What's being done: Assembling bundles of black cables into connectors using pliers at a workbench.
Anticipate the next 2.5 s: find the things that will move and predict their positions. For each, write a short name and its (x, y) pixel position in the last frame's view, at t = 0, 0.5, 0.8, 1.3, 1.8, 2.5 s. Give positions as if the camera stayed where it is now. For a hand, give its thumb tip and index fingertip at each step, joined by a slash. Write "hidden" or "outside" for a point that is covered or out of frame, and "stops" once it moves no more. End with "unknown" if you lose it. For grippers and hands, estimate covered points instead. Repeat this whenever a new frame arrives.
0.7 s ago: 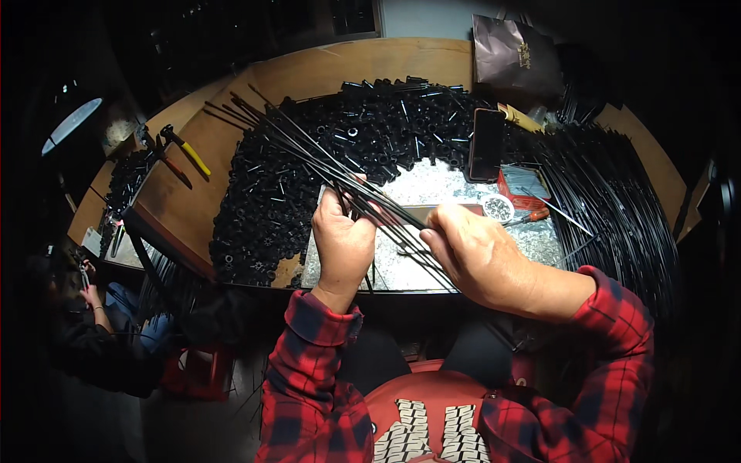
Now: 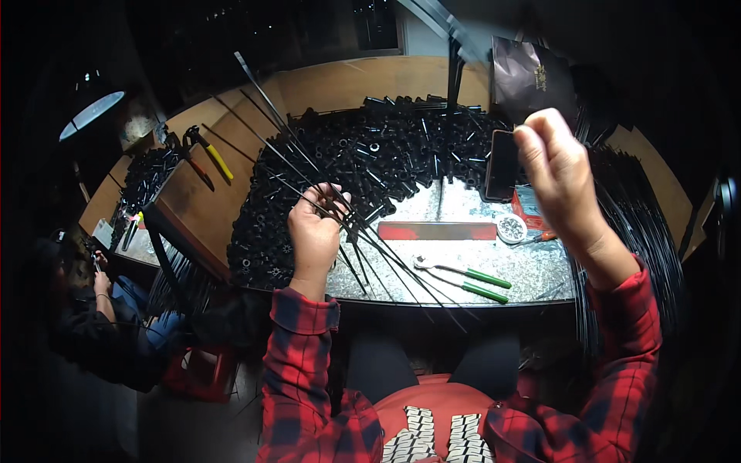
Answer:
bundle of long black rods: (330, 208) (352, 211) (344, 219) (354, 224) (400, 208) (408, 159)
green-handled pliers: (461, 279) (461, 279) (458, 276) (498, 261) (505, 260) (505, 260)
left hand: (345, 197)/(336, 191) (372, 220)/(378, 190) (363, 219)/(370, 201) (360, 217)/(370, 198) (409, 201)/(415, 191) (426, 156)/(438, 140)
right hand: (521, 130)/(526, 139) (439, 244)/(439, 248) (461, 282)/(464, 260) (496, 263)/(499, 258) (451, 317)/(439, 294) (450, 302)/(444, 300)

